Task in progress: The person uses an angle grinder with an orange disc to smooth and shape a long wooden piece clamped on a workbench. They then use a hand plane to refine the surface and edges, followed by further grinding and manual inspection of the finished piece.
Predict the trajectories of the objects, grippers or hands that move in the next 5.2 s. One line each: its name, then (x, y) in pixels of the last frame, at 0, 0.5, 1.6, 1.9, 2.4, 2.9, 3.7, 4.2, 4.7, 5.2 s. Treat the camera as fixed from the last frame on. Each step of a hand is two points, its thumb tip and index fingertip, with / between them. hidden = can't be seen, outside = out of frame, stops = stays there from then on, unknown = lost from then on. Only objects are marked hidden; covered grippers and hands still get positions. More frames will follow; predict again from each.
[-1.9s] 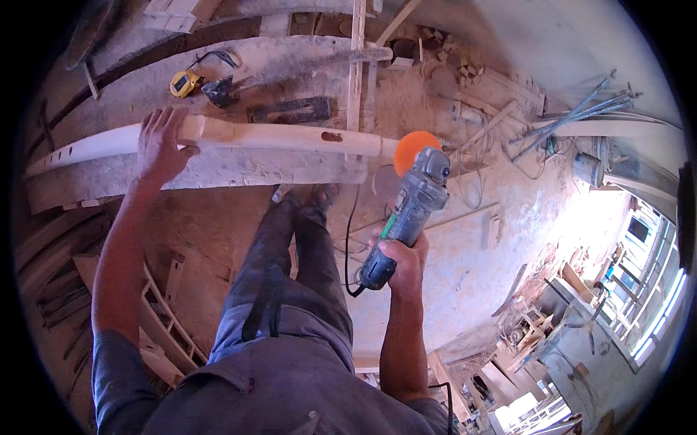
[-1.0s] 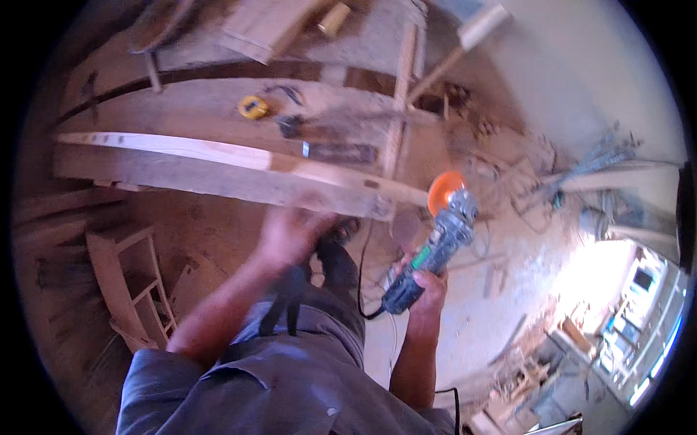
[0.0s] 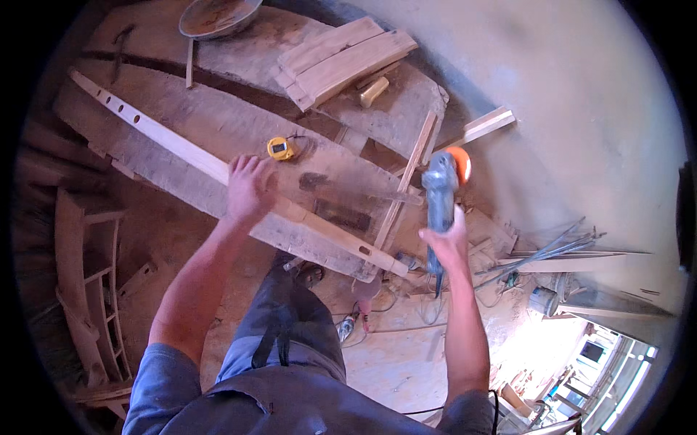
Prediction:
angle grinder with orange disc: (441, 201) (416, 122) (408, 154) stops
long curved wooden piece with mortise slots: (267, 200) (257, 197) (261, 200) (275, 203) (306, 220) (307, 219) (306, 219) (307, 217) (311, 219) (313, 217)
slotted steel plane blade: (342, 214) (342, 214) (337, 217) (420, 245) (406, 281) (403, 277) (401, 276) (404, 276) stops
left hand: (274, 180)/(273, 169) (266, 180)/(261, 184) (253, 169)/(250, 167) (255, 167)/(250, 163) (337, 218)/(332, 220) stops
right hand: (424, 229)/(444, 205) (408, 154)/(422, 121) (360, 220)/(357, 215) (421, 264)/(421, 257) (416, 292)/(411, 272) (416, 284)/(410, 270) (414, 282)/(408, 270) (410, 280)/(410, 270) stops

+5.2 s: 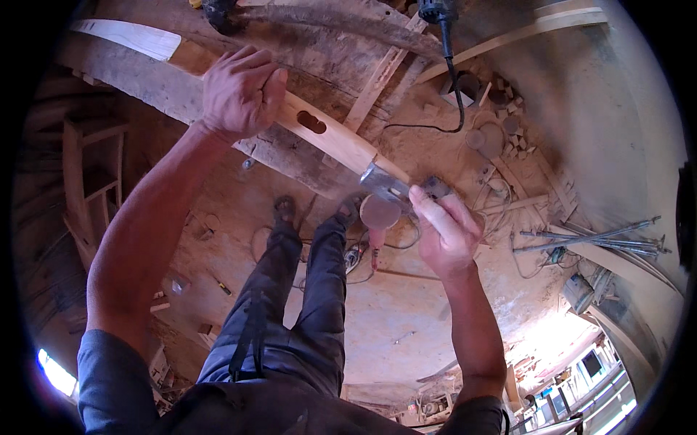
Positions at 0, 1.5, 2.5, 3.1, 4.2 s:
slotted steel plane blade: (400, 194) (393, 201) (409, 193) (408, 197) (408, 209)
right hand: (420, 208)/(415, 187) (414, 214)/(409, 197) (424, 203)/(425, 181) (426, 203)/(425, 181) (421, 227)/(425, 205)

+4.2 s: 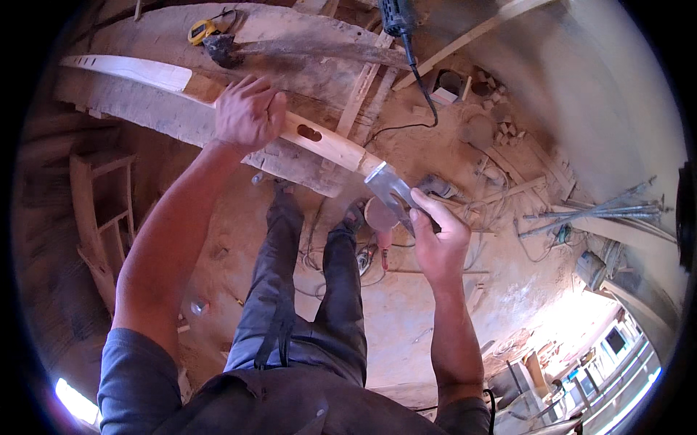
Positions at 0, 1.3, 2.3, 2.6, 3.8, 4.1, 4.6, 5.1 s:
slotted steel plane blade: (400, 198) (380, 204) (423, 184) (417, 177) (412, 169) (409, 173) (412, 172) (416, 182)
left hand: (281, 96)/(271, 105) (290, 98)/(283, 105) (296, 88)/(279, 98) (295, 89)/(280, 98) (290, 97)/(275, 108) stops
right hand: (412, 212)/(414, 193) (392, 221)/(389, 192) (474, 181)/(458, 166) (468, 169)/(449, 158) (449, 149)/(442, 150) (444, 155)/(440, 155) (449, 157)/(433, 159) (456, 173)/(444, 172)

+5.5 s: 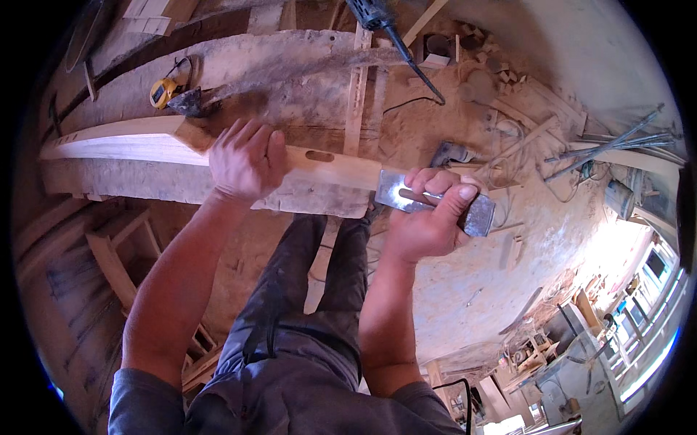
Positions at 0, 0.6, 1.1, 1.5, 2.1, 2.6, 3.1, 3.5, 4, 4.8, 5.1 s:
slotted steel plane blade: (432, 201) (435, 206) (431, 202) (429, 192) (429, 199) (426, 191) (421, 189) (425, 193) (419, 195) (423, 187) (429, 201)
right hand: (472, 187)/(462, 183) (474, 191)/(460, 191) (467, 184)/(457, 180) (455, 172)/(452, 162) (478, 192)/(467, 181) (470, 188)/(452, 186) (460, 179)/(447, 179) (469, 189)/(448, 185) (455, 187)/(439, 183) (453, 176)/(435, 172) (448, 190)/(447, 183)

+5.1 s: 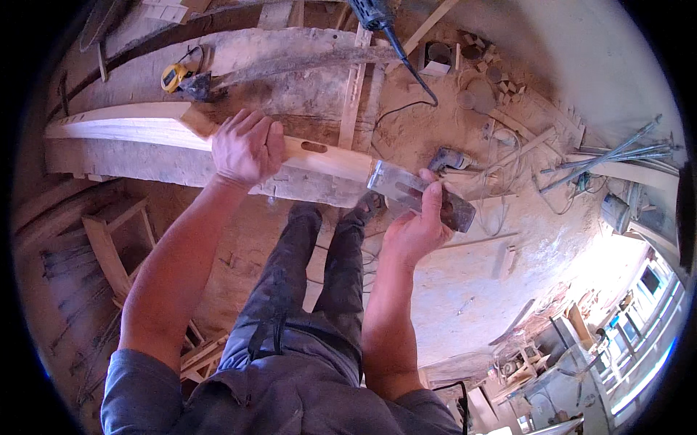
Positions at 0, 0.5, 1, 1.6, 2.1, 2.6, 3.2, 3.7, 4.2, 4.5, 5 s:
slotted steel plane blade: (420, 195) (435, 206) (431, 188) (426, 187) (412, 183) (454, 174) (425, 184) (425, 174) (416, 157) (426, 148) (443, 171)
right hand: (439, 184)/(439, 178) (444, 202)/(461, 189) (465, 171)/(464, 163) (458, 165)/(446, 170) (418, 165)/(424, 159) (477, 147)/(470, 146) (448, 158)/(446, 162) (436, 146)/(442, 143) (416, 125)/(417, 120) (429, 111)/(431, 109) (467, 141)/(460, 140)

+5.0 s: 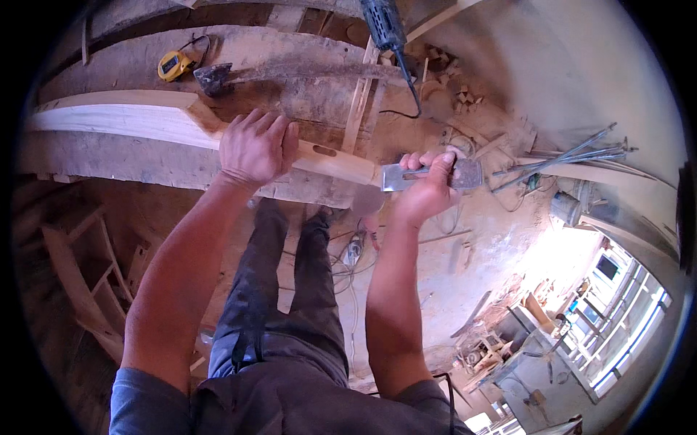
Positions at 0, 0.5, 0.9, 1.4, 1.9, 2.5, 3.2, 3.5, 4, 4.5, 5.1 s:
slotted steel plane blade: (431, 175) (403, 194) (403, 197) (398, 194) (412, 193) (403, 189) (411, 194) (411, 193) (418, 189) (419, 189) (419, 195)
left hand: (292, 124)/(281, 131) (287, 123)/(277, 128) (283, 123)/(273, 128) (279, 122)/(270, 131) (279, 124)/(270, 132) (276, 129)/(270, 134) (280, 125)/(272, 130) (280, 123)/(271, 130) (284, 119)/(274, 126) stops
right hand: (453, 152)/(446, 150) (425, 193)/(418, 187) (424, 189)/(413, 182) (415, 186)/(405, 180) (425, 189)/(422, 180) (420, 187)/(415, 177) (417, 192)/(418, 180) (411, 188)/(420, 177) (429, 177)/(433, 166) (445, 178)/(431, 167) (446, 186)/(425, 178)

